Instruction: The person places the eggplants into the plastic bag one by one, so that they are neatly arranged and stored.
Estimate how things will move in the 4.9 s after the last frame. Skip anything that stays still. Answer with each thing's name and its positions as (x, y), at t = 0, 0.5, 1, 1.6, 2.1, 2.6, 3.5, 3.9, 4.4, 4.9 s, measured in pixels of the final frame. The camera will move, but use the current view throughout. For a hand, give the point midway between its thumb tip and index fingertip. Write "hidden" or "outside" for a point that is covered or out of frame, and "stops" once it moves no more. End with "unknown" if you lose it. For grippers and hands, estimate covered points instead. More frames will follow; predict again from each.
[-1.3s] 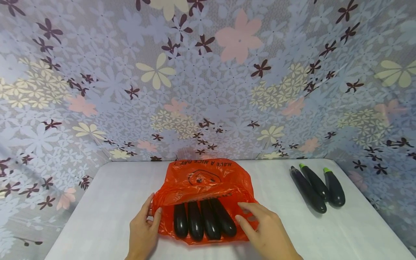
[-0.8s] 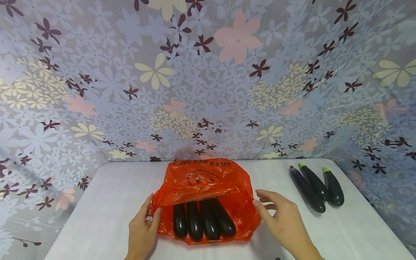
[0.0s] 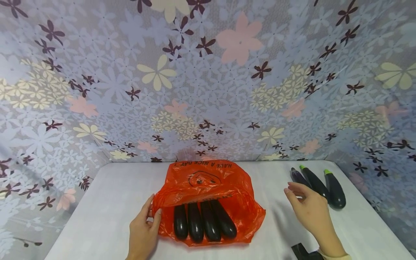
long dark eggplant with gray-purple stem: (303, 183) (303, 183) (303, 183) (303, 183) (308, 196) (306, 195) (304, 194) (304, 195) (303, 193) (299, 192)
right hand: (290, 184) (305, 182) (313, 183) (322, 186) (319, 188) (316, 189) (315, 189) (315, 189) (315, 188) (311, 188)

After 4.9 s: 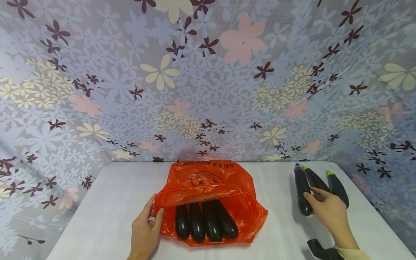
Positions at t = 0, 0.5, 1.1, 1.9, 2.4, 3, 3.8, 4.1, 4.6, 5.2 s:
long dark eggplant with gray-purple stem: (303, 191) (297, 192) (292, 195) (287, 200) (284, 204) (279, 212) (268, 225) (266, 229) (261, 233) (256, 237)
right hand: (313, 188) (308, 190) (302, 192) (297, 197) (292, 200) (287, 208) (276, 222) (276, 227) (273, 234) (267, 239)

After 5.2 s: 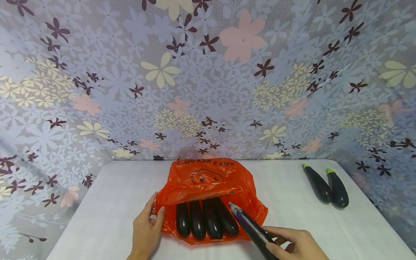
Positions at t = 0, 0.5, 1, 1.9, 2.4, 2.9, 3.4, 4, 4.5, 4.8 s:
long dark eggplant with gray-purple stem: (256, 235) (254, 232) (251, 228) (245, 219) (240, 215) (236, 211) (232, 206) stops
right hand: (268, 236) (262, 231) (259, 224) (251, 217) (246, 213) (242, 211) (238, 208) stops

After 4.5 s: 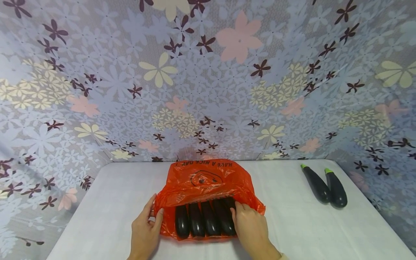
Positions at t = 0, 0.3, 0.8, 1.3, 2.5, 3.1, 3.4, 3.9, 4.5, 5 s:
right hand: (239, 207) (238, 206) (241, 211) (248, 206) (289, 185) (310, 179) (323, 179) (336, 177) (329, 178) (327, 179)

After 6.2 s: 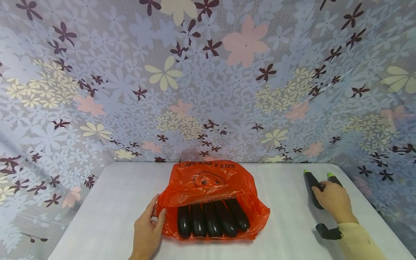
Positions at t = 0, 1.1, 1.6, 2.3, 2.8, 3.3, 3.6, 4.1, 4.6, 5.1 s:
dark eggplant with green stem: (313, 188) (312, 186) (310, 185) (302, 183) (297, 183) (294, 185) (290, 187) (280, 191) (270, 198) (257, 208)
right hand: (323, 186) (320, 183) (318, 182) (311, 179) (307, 179) (304, 180) (301, 182) (291, 186) (279, 193) (265, 201)

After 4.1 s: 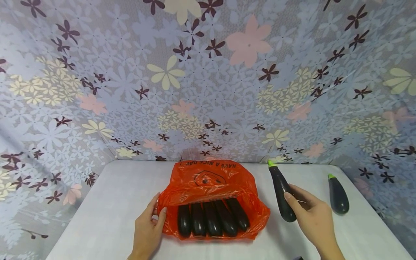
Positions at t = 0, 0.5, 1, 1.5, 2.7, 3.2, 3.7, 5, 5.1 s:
dark eggplant with green stem: (282, 191) (271, 199) (259, 209) (245, 219) (217, 233) (212, 231) (206, 228) (204, 209) (204, 209)
right hand: (291, 187) (279, 193) (266, 202) (252, 213) (226, 229) (219, 224) (212, 221) (203, 210) (204, 209)

